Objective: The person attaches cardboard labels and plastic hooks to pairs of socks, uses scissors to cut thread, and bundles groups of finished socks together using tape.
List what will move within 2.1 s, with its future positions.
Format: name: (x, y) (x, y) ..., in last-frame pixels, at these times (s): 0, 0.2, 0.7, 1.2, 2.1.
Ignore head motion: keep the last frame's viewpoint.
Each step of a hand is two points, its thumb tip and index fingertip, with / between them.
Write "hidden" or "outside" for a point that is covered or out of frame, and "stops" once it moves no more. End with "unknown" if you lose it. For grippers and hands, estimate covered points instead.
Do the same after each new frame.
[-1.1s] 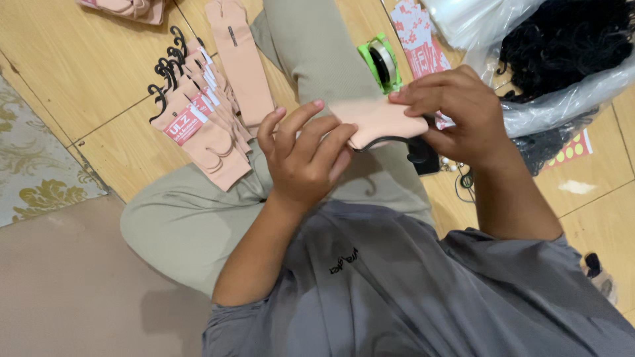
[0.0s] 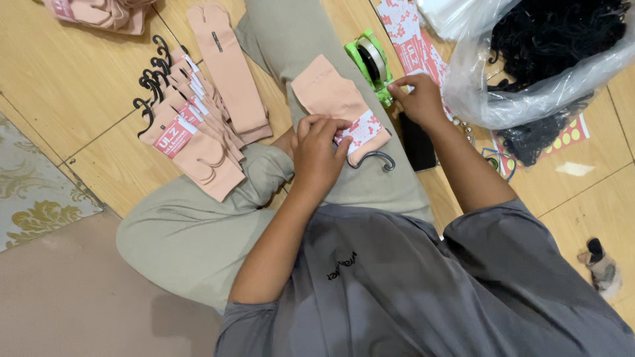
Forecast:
peach sock pair with black hook and pink label: (340, 107) (339, 108) (337, 109) (334, 105) (169, 157)
left hand: (351, 141)/(348, 126) (350, 140)/(347, 127) (347, 141)/(344, 129) (347, 140)/(342, 125) (160, 154)/(107, 150)
right hand: (391, 85)/(396, 81) (403, 97)/(401, 99) (402, 105)/(402, 105) (370, 124)/(361, 113) (222, 13)/(211, 12)

